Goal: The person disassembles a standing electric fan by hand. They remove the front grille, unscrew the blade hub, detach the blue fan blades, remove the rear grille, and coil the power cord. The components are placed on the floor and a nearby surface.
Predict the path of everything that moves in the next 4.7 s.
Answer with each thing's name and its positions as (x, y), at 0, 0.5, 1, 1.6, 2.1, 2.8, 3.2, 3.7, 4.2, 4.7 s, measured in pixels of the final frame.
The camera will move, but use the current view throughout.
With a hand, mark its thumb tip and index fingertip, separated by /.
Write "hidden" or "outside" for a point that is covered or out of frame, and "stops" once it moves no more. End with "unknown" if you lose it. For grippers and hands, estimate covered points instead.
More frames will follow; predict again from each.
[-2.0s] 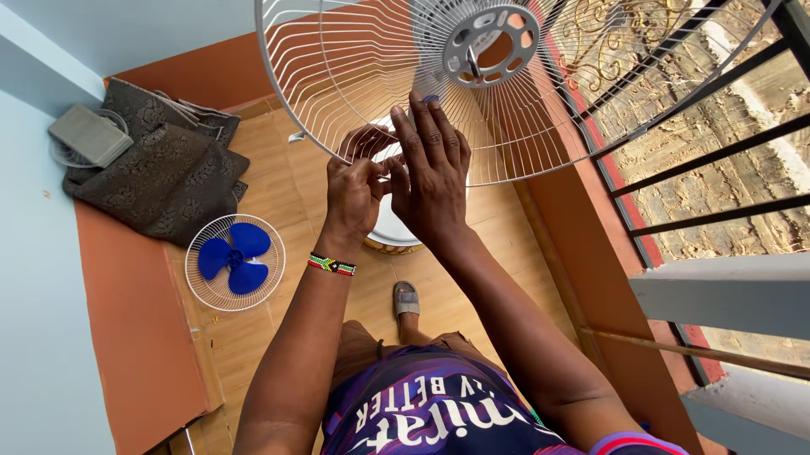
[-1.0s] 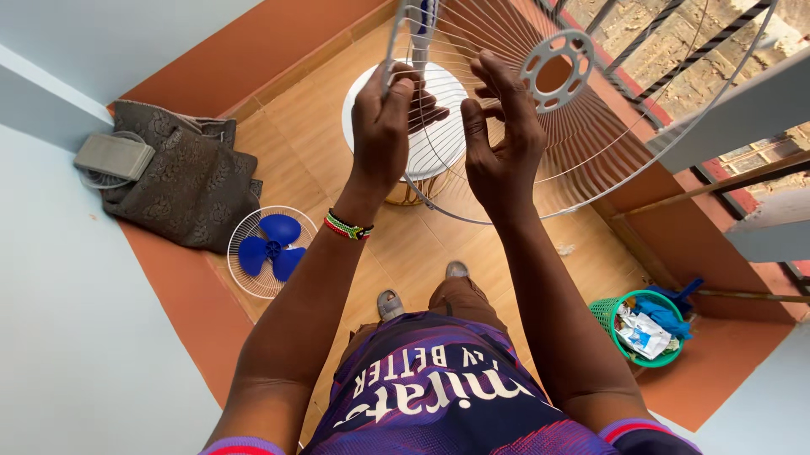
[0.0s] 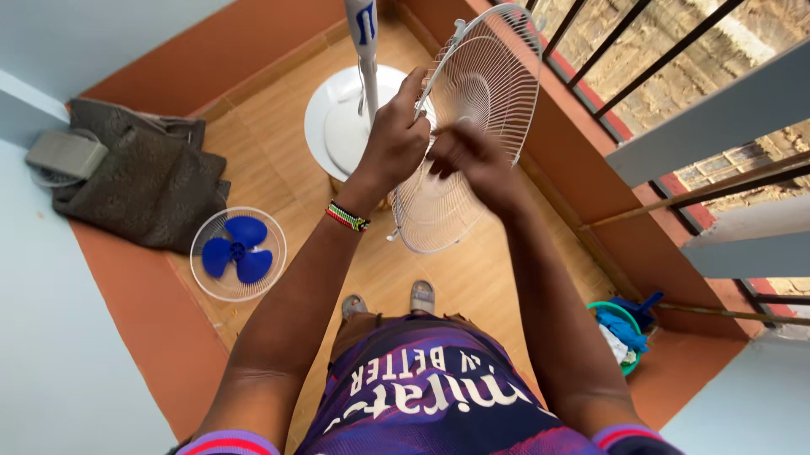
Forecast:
white wire rear fan grille: (466, 124) (450, 128) (463, 112) (437, 120) (456, 126) (446, 105) (431, 134) (411, 119) (428, 124) (369, 160)
left hand: (418, 121)/(420, 67) (429, 157)/(433, 131) (422, 144)/(428, 133) (392, 101)/(380, 53) (413, 147)/(408, 106) (421, 157)/(417, 119) (383, 130)/(378, 78) (398, 145)/(394, 117) (399, 151)/(401, 143) (317, 148)/(314, 148)
right hand: (433, 151)/(427, 135) (439, 133)/(449, 126) (415, 157)/(420, 147) (385, 217)/(391, 191) (415, 127)/(427, 126) (409, 182)/(416, 172) (413, 189)/(404, 176) (396, 159)/(403, 156) (397, 166)/(401, 158) (348, 227)/(349, 218)

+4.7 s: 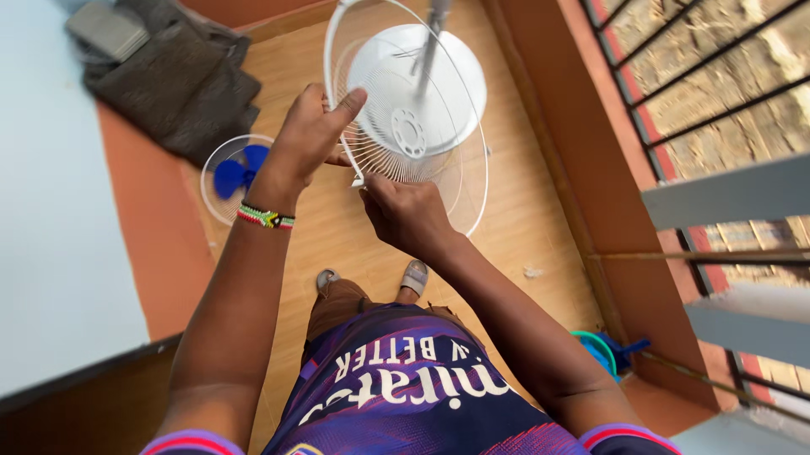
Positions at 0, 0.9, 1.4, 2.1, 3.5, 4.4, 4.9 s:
white wire rear fan grille: (408, 126) (65, 122) (145, 191) (189, 204) (171, 182) stops
white pedestal fan stand with motor: (433, 32) (433, 32) (433, 32) (433, 32) (300, 52) (254, 41) (246, 47)
left hand: (354, 100)/(351, 98) (131, 227)/(123, 211) (178, 249)/(171, 245) (208, 250)/(208, 255) (289, 87)/(247, 51) (283, 37)/(287, 28) (292, 54)/(293, 30)
right hand: (367, 193)/(370, 184) (191, 197)/(206, 172) (215, 222)/(220, 210) (232, 221)/(243, 216) (288, 56)/(312, 4) (284, 62)/(280, 11) (300, 71)/(304, 30)

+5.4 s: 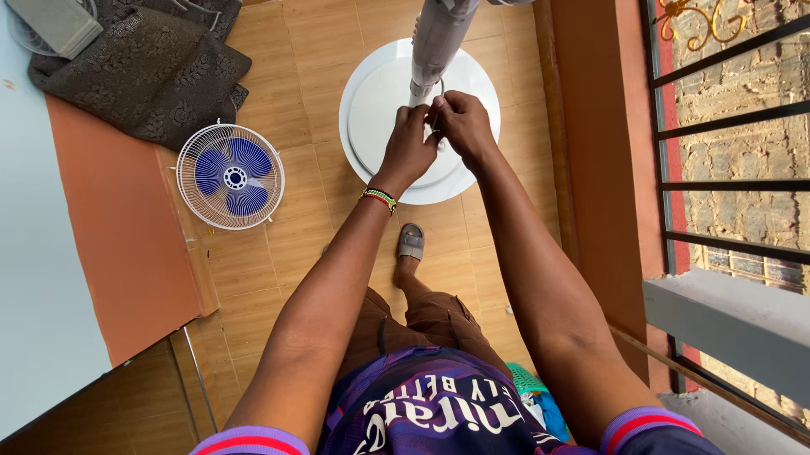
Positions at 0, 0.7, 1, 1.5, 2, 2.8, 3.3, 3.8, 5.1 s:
white power cord with plug: (437, 120) (425, 185) (416, 131) (452, 141) (463, 153) (488, 129) (461, 127) (439, 126) (442, 125)
small black twist tie: hidden hidden (427, 114) (441, 114) (453, 122) hidden hidden hidden hidden
left hand: (431, 138)/(428, 114) (436, 96)/(424, 96) (431, 143)/(413, 121) (427, 128)/(432, 126) (455, 101)/(441, 132) (473, 105)/(453, 123) (461, 85)/(438, 119) (463, 88)/(431, 113) (434, 66)/(428, 114)
right hand: (437, 96)/(432, 114) (441, 127)/(424, 121) (455, 100)/(444, 84) (472, 114)/(453, 129) (462, 130)/(469, 128) (479, 115)/(475, 135) (519, 118)/(521, 131) (463, 117)/(475, 120) (440, 113)/(453, 94)

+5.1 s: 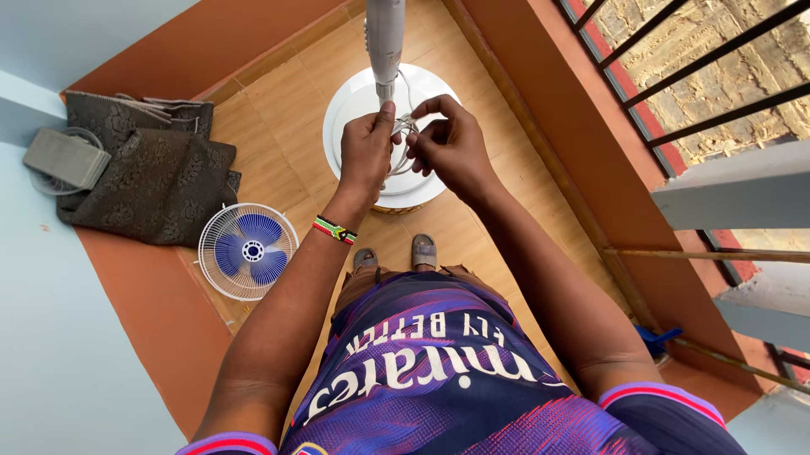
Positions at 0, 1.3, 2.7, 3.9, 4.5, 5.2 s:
white power cord with plug: (404, 136) (428, 109) (425, 107) (432, 142) (441, 135) (441, 116)
left hand: (391, 100)/(399, 139) (381, 87)/(398, 109) (412, 101)/(420, 93) (417, 102)/(438, 123) (415, 102)/(420, 123) (402, 94)/(415, 121)
right hand: (407, 133)/(413, 116) (453, 142)/(442, 139) (429, 175)/(431, 188) (456, 157)/(465, 164) (476, 101)/(492, 117) (562, 93)/(555, 106)

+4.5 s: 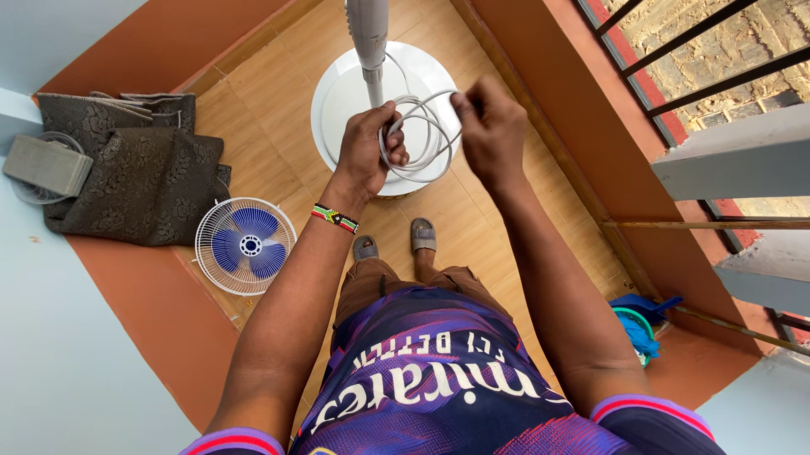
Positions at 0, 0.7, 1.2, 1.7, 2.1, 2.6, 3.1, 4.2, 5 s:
white power cord with plug: (420, 136) (419, 116) (421, 108) (439, 122) (442, 124) (457, 114) (450, 130) (441, 129) (448, 139)
left hand: (390, 104)/(398, 125) (376, 96)/(394, 122) (371, 91)/(389, 114) (404, 87)/(429, 91) (420, 99)/(441, 95) (434, 71)/(443, 102) (414, 99)/(415, 129) (426, 152)/(439, 170) (451, 178)/(458, 168)
right hand: (454, 98)/(472, 113) (542, 81)/(536, 96) (568, 105)/(546, 108) (449, 162)/(453, 175) (415, 179)/(409, 187) (464, 150)/(458, 164) (495, 119)/(491, 149) (474, 89)/(464, 116) (476, 108)/(455, 127)

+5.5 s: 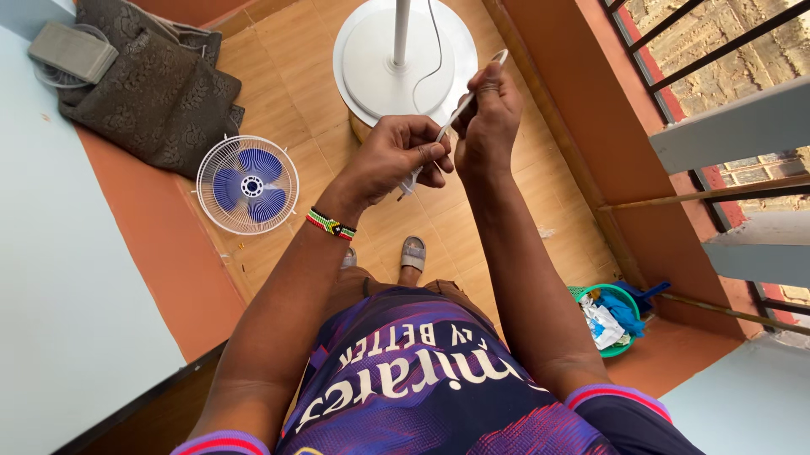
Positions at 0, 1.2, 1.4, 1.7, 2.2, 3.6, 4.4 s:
white power cord with plug: (451, 116) (443, 112) (453, 90) (420, 135) (412, 92) (409, 119) (444, 113)
left hand: (444, 145)/(446, 150) (437, 114)/(460, 156) (444, 75)/(460, 99) (438, 68)/(452, 71) (424, 118)/(430, 134) (426, 67)/(433, 87) (420, 111)/(437, 122)
right hand: (501, 65)/(479, 89) (454, 96)/(449, 119) (424, 147)/(428, 152) (416, 167)/(419, 163) (430, 89)/(422, 104) (395, 171)/(413, 176) (451, 84)/(440, 106)

